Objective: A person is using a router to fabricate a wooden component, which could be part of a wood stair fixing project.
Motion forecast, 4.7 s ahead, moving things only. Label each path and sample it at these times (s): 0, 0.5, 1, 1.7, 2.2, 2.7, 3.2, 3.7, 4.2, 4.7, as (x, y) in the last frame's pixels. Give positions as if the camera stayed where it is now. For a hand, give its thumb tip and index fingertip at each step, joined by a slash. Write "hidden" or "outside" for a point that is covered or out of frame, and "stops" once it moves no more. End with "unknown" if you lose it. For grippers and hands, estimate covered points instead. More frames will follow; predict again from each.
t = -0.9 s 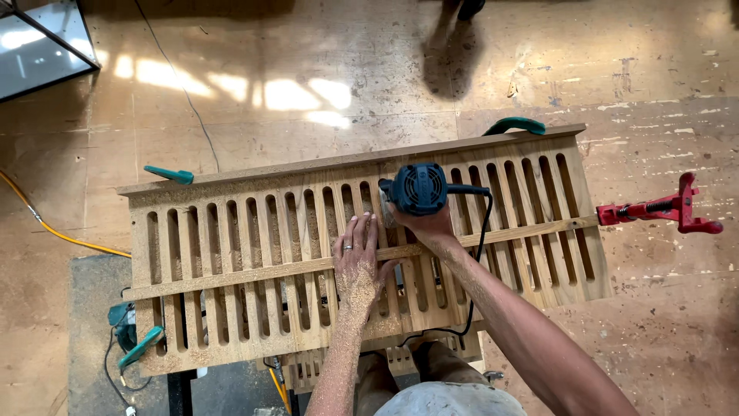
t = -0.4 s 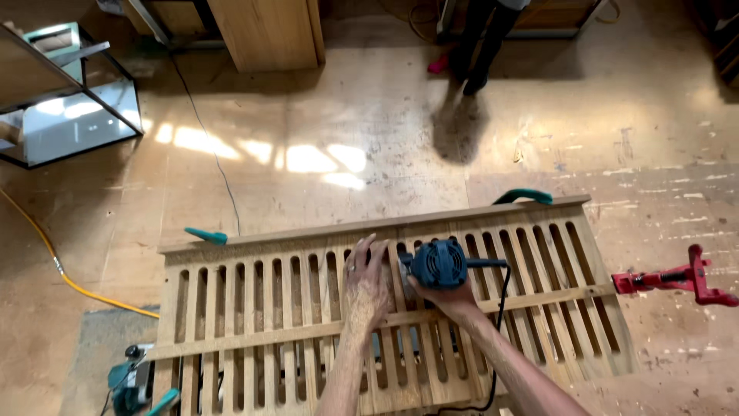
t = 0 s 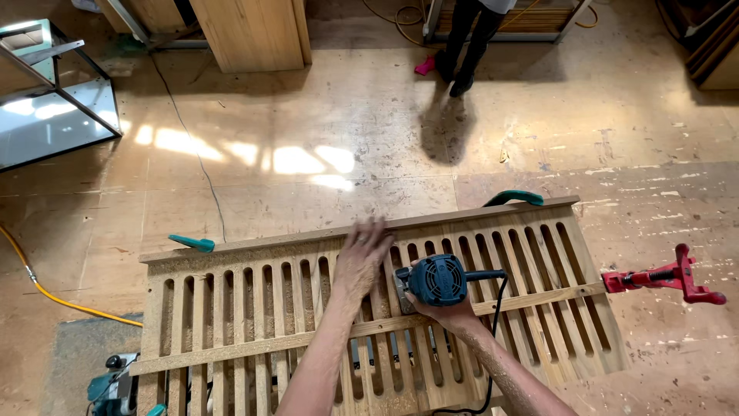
blue corded trim router: (436, 282) (437, 260) (439, 275) (425, 235) (419, 232) (423, 259) (421, 262) (416, 256) (424, 272) (430, 273)
left hand: (378, 259)/(397, 244) (375, 270)/(383, 249) (369, 264)/(387, 251) (403, 277)/(392, 244) (406, 267)/(395, 247) (404, 294)/(400, 273) (412, 316)/(414, 299) (433, 326)/(390, 289) (423, 321)/(403, 293) (431, 326)/(397, 288)
right hand: (402, 289)/(415, 263) (397, 273)/(416, 249) (401, 292)/(405, 272) (392, 249)/(419, 220) (392, 249)/(405, 217) (399, 281)/(412, 250) (402, 285)/(416, 251) (396, 284)/(400, 253) (401, 297)/(415, 261) (396, 292)/(419, 261)

